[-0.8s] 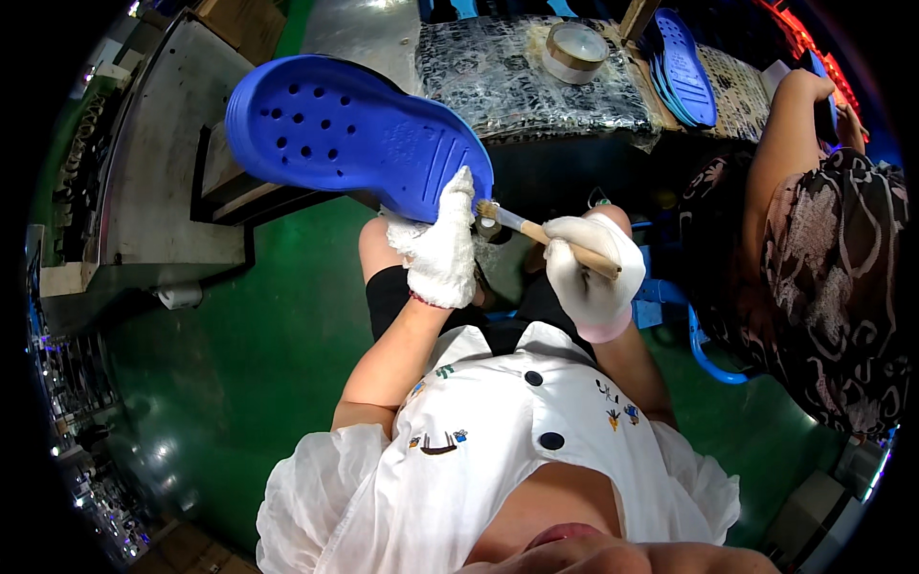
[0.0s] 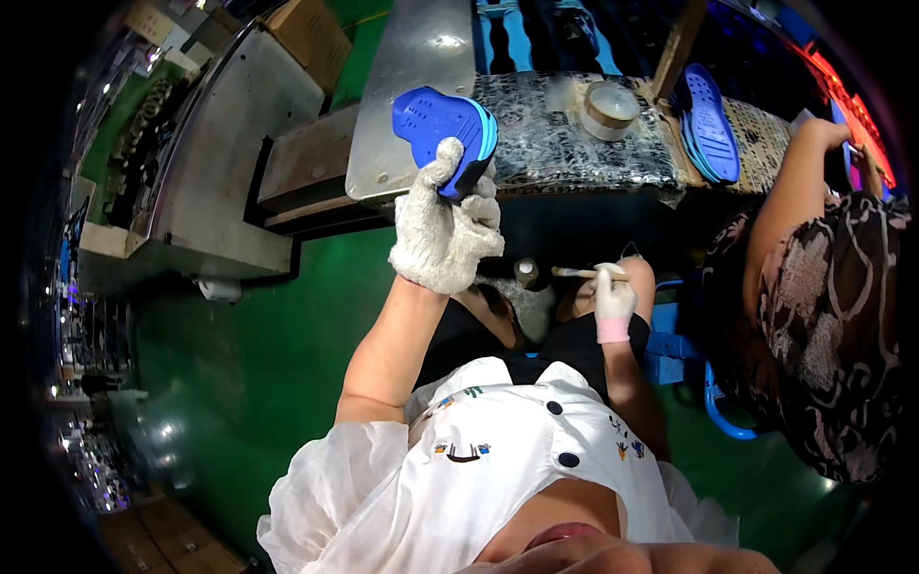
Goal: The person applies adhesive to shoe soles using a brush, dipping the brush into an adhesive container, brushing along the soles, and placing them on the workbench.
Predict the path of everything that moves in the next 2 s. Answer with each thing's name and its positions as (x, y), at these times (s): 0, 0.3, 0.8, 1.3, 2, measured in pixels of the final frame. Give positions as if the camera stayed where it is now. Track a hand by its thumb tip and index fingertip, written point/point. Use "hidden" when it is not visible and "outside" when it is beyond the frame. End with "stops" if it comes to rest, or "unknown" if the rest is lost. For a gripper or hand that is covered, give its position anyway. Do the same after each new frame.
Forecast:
stack of blue shoe soles: (445, 136) (549, 133) (746, 113) (741, 122) (741, 122)
wooden-handled glue brush: (586, 273) (570, 268) (571, 271) (596, 271) (618, 107)
left hand: (446, 151)/(479, 159) (571, 170)/(578, 186) (753, 174)/(753, 169) (559, 264)/(546, 298) (499, 273)/(497, 293)
right hand: (602, 266)/(597, 265) (589, 260)/(588, 262) (590, 264)/(588, 269) (607, 272)/(609, 266) (610, 135)/(621, 103)

